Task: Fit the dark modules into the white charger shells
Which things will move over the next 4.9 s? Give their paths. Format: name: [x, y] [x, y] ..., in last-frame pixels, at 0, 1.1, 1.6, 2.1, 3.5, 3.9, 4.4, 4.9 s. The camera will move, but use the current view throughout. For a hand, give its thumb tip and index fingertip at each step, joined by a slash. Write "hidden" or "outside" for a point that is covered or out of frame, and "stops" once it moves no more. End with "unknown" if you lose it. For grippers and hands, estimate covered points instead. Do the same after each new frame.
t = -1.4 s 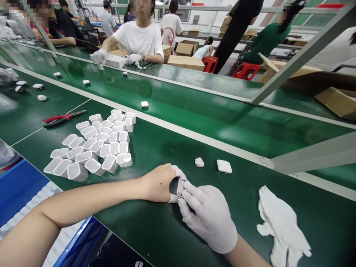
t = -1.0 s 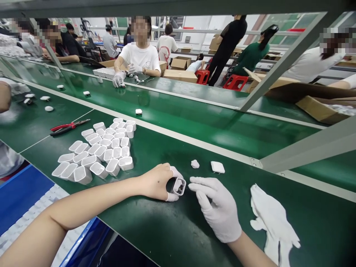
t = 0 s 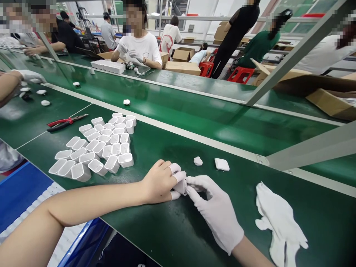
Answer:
white charger shell: [181, 184] [181, 181] [181, 190] [181, 189] [176, 190] [173, 192] [172, 188] [173, 182]
dark module with white pad: [184, 185] [184, 182] [184, 190] [183, 189] hidden [186, 191] stops
left hand: [179, 187]/[184, 174] [180, 191]/[190, 180] [180, 197]/[188, 185] [182, 196]/[184, 189] [180, 201]/[188, 188] [179, 199]/[190, 189] [181, 199]/[187, 192] [181, 199]/[183, 193]
right hand: [187, 184]/[185, 182] [196, 188]/[189, 182] [192, 190]/[185, 189] [192, 188]/[182, 184] unknown

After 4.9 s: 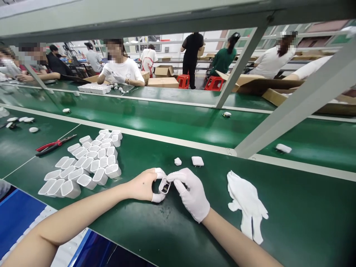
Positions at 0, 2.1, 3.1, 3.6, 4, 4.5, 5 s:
white charger shell: [164, 186] [141, 123] stops
white charger shell: [113, 171] [113, 171] [142, 182] [158, 188] [156, 185] [155, 188] [155, 191]
dark module with white pad: [284, 148] [256, 137] [121, 209] [152, 172] [153, 165] [159, 175] [159, 184]
left hand: [163, 196]/[164, 190] [235, 141]/[235, 136] [119, 173]/[122, 166] [157, 186]/[157, 187] [160, 185]/[162, 167] [165, 195]/[168, 170] [165, 195]/[168, 180]
right hand: [175, 180]/[167, 186] [161, 198]/[160, 198] [173, 172]/[167, 167] [180, 164]/[175, 159] [174, 172]/[167, 167] [171, 174]/[165, 183] [160, 182]/[169, 196]

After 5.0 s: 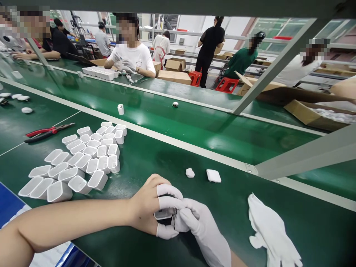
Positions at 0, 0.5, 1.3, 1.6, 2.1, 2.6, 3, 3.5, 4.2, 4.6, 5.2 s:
white charger shell: [164, 214] [162, 213] [162, 206] [162, 206] [162, 204] [160, 207] [165, 196] [168, 202] [165, 200] [166, 201] [173, 201]
dark module with white pad: [180, 220] [177, 219] [179, 214] [179, 214] [180, 208] [187, 198] [186, 195] [179, 207] [173, 203] stops
left hand: [177, 223]/[186, 207] [170, 220]/[186, 207] [181, 226]/[185, 203] [180, 227]/[183, 203] [176, 223]/[183, 194] [162, 211]/[176, 199] [166, 205]/[171, 184] [172, 216]/[178, 194] stops
right hand: [174, 208]/[182, 224] [177, 207]/[179, 224] [171, 208]/[173, 214] [173, 211]/[169, 209] [178, 222]/[171, 191] [184, 201]/[181, 184] [181, 199]/[186, 177] [180, 212]/[185, 190] [176, 209]/[175, 190] [179, 210]/[174, 192] [181, 212]/[181, 201]

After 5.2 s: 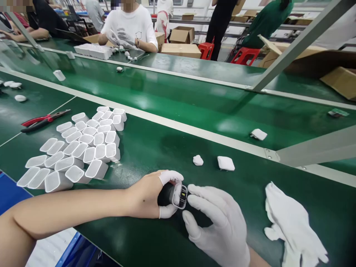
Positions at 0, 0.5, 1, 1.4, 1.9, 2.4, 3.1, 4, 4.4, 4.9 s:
white charger shell: [178, 195] [181, 196] [179, 196] [178, 195] [179, 195] [179, 195] [178, 196] [180, 201] [176, 202] [180, 202]
dark module with white pad: [180, 196] [184, 197] [183, 197] [182, 197] [182, 197] [180, 195] [179, 196] [181, 202] stops
left hand: [176, 205]/[184, 184] [174, 208]/[183, 169] [175, 207]/[186, 171] [177, 207]/[188, 172] [177, 205]/[188, 172] [178, 205]/[190, 172] [174, 206]/[188, 174] [172, 212]/[188, 179] [172, 212]/[190, 180] [173, 212]/[191, 180]
right hand: [187, 205]/[188, 195] [182, 199]/[182, 188] [184, 201]/[185, 187] [182, 199]/[181, 188] [184, 200]/[180, 182] [191, 207]/[184, 201] [196, 204]/[186, 197] [198, 195]/[187, 194] [185, 209]/[180, 211] [198, 192]/[188, 202]

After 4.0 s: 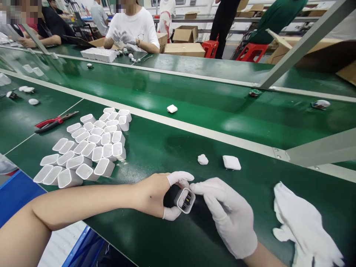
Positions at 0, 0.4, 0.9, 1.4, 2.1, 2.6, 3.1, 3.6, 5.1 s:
white charger shell: [185, 200] [184, 200] [191, 205] [186, 206] [187, 213] [195, 216] [190, 217] [187, 216] hidden
dark module with white pad: [186, 200] [191, 204] [198, 210] hidden hidden [197, 220] hidden hidden hidden
left hand: [177, 210]/[193, 178] [178, 209]/[195, 178] [178, 210]/[196, 179] [179, 212]/[195, 180] [179, 210]/[194, 180] [179, 210]/[196, 180] [179, 212]/[194, 182] [178, 215]/[195, 185] [178, 219]/[200, 191]
right hand: [203, 194]/[192, 192] [191, 207]/[186, 209] [203, 191]/[193, 200] [189, 215]/[183, 219] [195, 207]/[182, 208] [212, 196]/[200, 196] [192, 207]/[183, 205] [188, 208]/[182, 208] [195, 224]/[186, 227]

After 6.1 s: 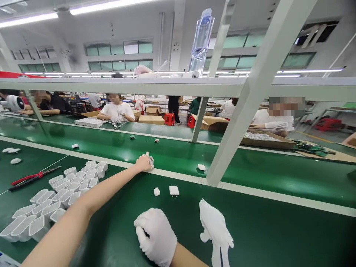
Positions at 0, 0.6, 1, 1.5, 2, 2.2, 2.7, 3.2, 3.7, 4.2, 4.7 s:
white charger shell: [151, 163] [135, 158] stops
white charger shell: [103, 165] [104, 163] [139, 206] [131, 190] [131, 190] [131, 190] [131, 190] [138, 197] [135, 199] [121, 193] [121, 193]
dark module with white pad: [174, 191] [174, 187] [164, 190] [146, 208] [145, 212] [146, 210] [145, 209] [154, 198] [152, 204] [142, 209] [140, 222]
left hand: [152, 163]/[151, 159] [115, 163]/[114, 160] [138, 211]/[149, 201] [142, 216]/[144, 193] [141, 217]/[144, 198] [141, 219]/[144, 197] [140, 217]/[141, 198] [143, 214]/[146, 193] [142, 216]/[146, 193] [137, 218]/[137, 196] [140, 227]/[142, 204]

